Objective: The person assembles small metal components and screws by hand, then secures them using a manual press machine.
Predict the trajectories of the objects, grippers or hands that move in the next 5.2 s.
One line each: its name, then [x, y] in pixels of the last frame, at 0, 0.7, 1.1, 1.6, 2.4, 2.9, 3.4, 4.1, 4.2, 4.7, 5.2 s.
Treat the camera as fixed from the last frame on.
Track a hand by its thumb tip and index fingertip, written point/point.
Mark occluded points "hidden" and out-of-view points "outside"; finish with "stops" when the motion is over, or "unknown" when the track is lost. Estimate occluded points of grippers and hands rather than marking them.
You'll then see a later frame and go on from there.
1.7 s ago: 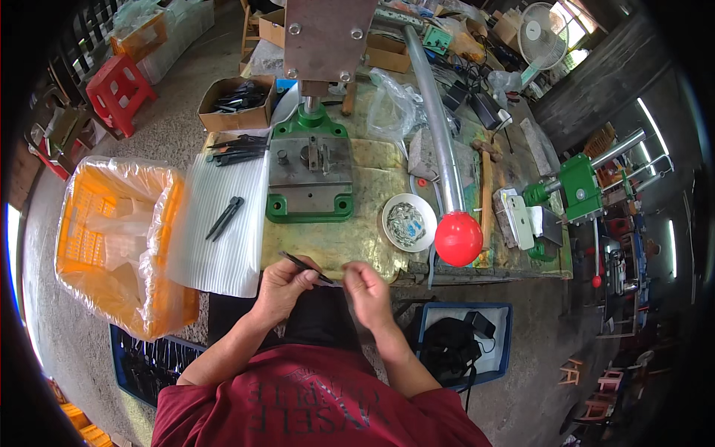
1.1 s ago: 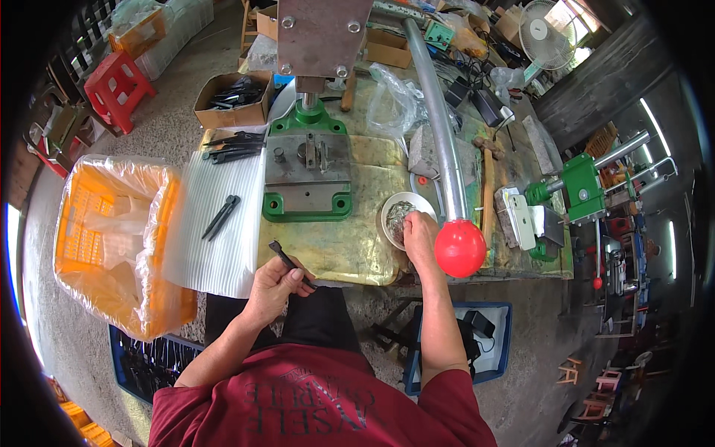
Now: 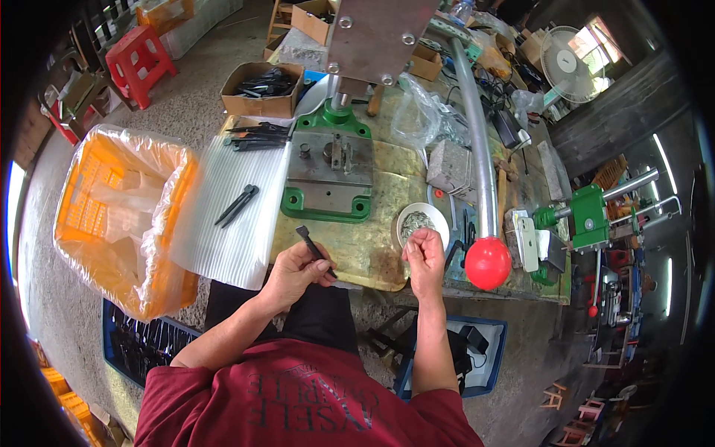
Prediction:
press lever with red ball knob: [479, 151] [479, 151] [479, 151] [479, 151] [479, 151] [479, 151] [479, 151] [478, 115] [469, 115] [453, 131] [462, 138]
black metal tweezers: [317, 253] [318, 239] [320, 243] [314, 241] [324, 136] [329, 136] [340, 140] [340, 137] [338, 138] [345, 136] [345, 136]
left hand: [327, 260]/[328, 259] [323, 248]/[328, 242] [326, 253]/[328, 248] [320, 246]/[322, 245] [327, 138]/[326, 136] [331, 139]/[327, 136] [338, 146]/[337, 136] [339, 143]/[332, 138] [337, 142]/[331, 136] [341, 144]/[338, 137] [342, 142]/[338, 136]
right hand: [410, 242]/[414, 235] [352, 270]/[359, 256] [347, 271]/[356, 257] [344, 261]/[357, 250] [366, 269]/[368, 263] [366, 268]/[368, 262] [488, 260]/[484, 247] [544, 301]/[503, 273] [509, 300]/[482, 275] [411, 246]/[422, 252] [432, 244]/[434, 257]

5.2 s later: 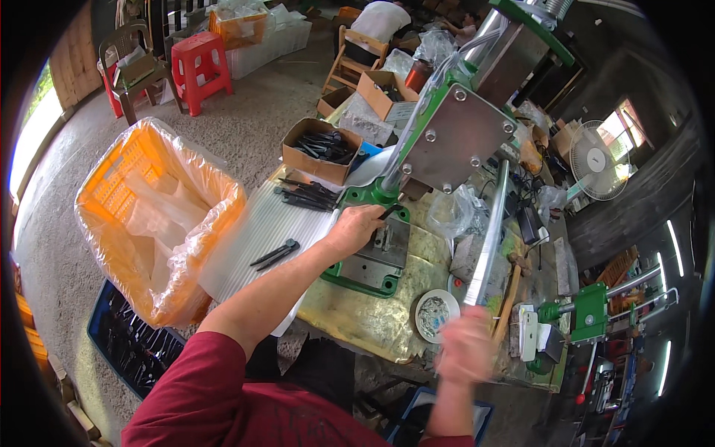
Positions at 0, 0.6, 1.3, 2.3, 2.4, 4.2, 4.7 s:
press lever with red ball knob: [490, 244] [504, 250] [508, 256] stops
black metal tweezers: [384, 215] [385, 206] [267, 247] stops
black metal tweezers: hidden hidden hidden hidden hidden [334, 311] [318, 313]
left hand: [382, 222]/[380, 215] [382, 215]/[378, 209] [268, 256]/[262, 250] [297, 205]/[304, 198] [295, 205]/[302, 198] [343, 323]/[347, 321] [326, 323]/[330, 322]
right hand: [449, 330]/[448, 340] [496, 361]/[487, 346] [469, 349]/[467, 341] [411, 342]/[408, 338] [410, 341]/[407, 339] [382, 337]/[380, 333] [435, 316]/[437, 314]

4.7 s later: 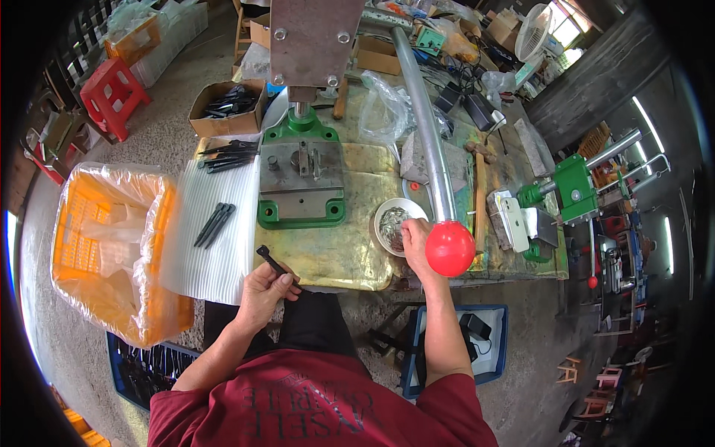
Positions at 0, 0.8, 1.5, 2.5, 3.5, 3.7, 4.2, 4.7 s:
black metal tweezers: [278, 267] [280, 271] [302, 249] [302, 253] [276, 153] [284, 143] stops
left hand: [289, 274]/[294, 271] [292, 279]/[295, 277] [314, 257]/[319, 255] [313, 262]/[318, 258] [285, 157]/[286, 155] [292, 148]/[293, 145] stops
right hand: [405, 229]/[406, 227] [413, 225]/[412, 223] [354, 260]/[361, 246] [332, 273]/[342, 260] [349, 270]/[351, 262] stops

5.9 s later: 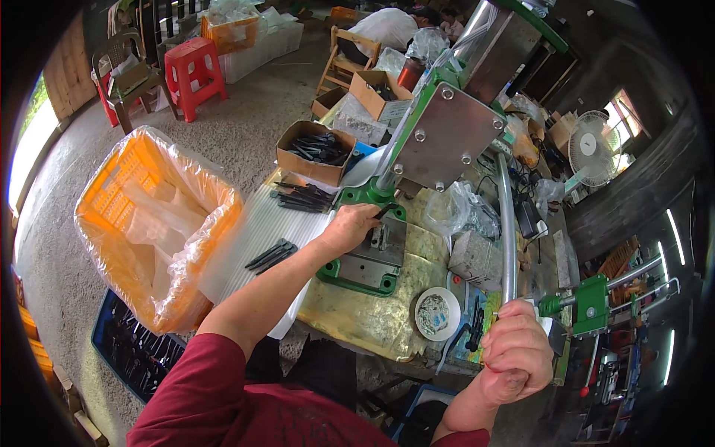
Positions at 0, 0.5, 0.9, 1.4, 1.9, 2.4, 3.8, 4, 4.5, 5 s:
press lever with red ball knob: [509, 240] [475, 234] [507, 242] [474, 236] [511, 248] [510, 255] stops
black metal tweezers: [380, 215] [381, 214] [383, 214] [382, 213] [385, 210] [354, 197] [277, 250] [278, 250] hidden hidden
left hand: [378, 221]/[374, 215] [376, 222]/[376, 214] [378, 222]/[379, 213] [380, 222]/[379, 215] [381, 219]/[380, 210] [362, 207]/[363, 207] [275, 268]/[271, 263] [277, 270]/[273, 266] [295, 212]/[298, 207] [292, 214]/[295, 208]
right hand: [511, 386]/[493, 359] [422, 319]/[427, 323] [497, 362]/[492, 352] [418, 315]/[425, 322] [515, 374]/[501, 350] [529, 379]/[533, 353] [383, 352]/[377, 352] [381, 351]/[375, 350] unknown

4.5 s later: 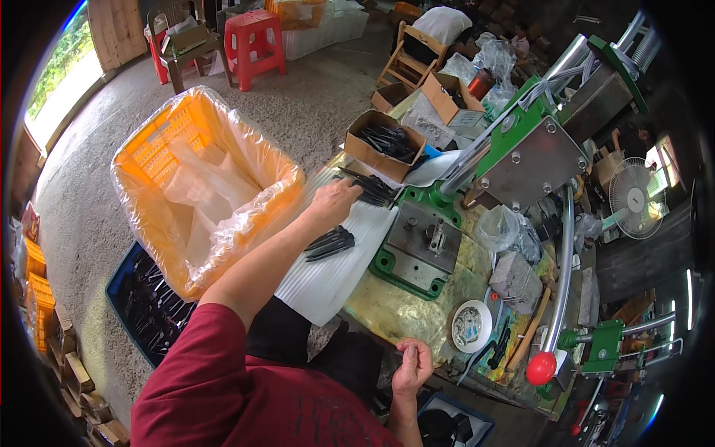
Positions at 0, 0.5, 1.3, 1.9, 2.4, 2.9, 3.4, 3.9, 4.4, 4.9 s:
black metal tweezers: hidden [365, 203] [381, 317] [380, 319] [368, 310] [367, 313] [366, 313] [388, 310] stops
left hand: [352, 199]/[355, 195] [350, 201]/[354, 195] [376, 321]/[384, 305] [387, 333]/[389, 332] [377, 322]/[378, 323] [374, 325]/[376, 325] [373, 324]/[374, 325] [395, 320]/[398, 318] [396, 316]/[403, 315] [396, 320]/[401, 321]

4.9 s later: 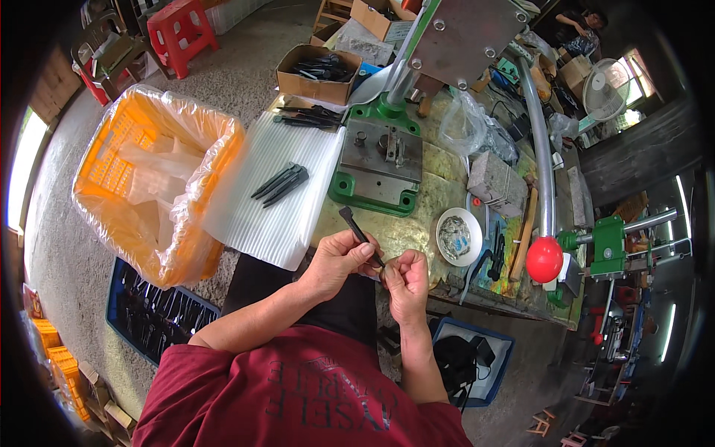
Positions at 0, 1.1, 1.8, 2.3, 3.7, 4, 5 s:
press lever with red ball knob: [543, 154] [543, 154] [543, 154] [543, 154] [543, 154] [543, 154] [547, 132]
black metal tweezers: [362, 237] [338, 159] [375, 123] [382, 127] [377, 123] [379, 124] [392, 128]
left hand: [369, 245]/[376, 245] [349, 162]/[354, 166] [381, 128]/[381, 127] [382, 129]/[382, 130] [381, 127]/[383, 126] [382, 128]/[383, 127] [391, 135]/[383, 132]
right hand: [388, 266]/[399, 258] [400, 265]/[406, 259] [401, 267]/[406, 263] [402, 267]/[406, 264] [400, 269]/[404, 266] [400, 268]/[404, 266] [558, 306]/[540, 271]

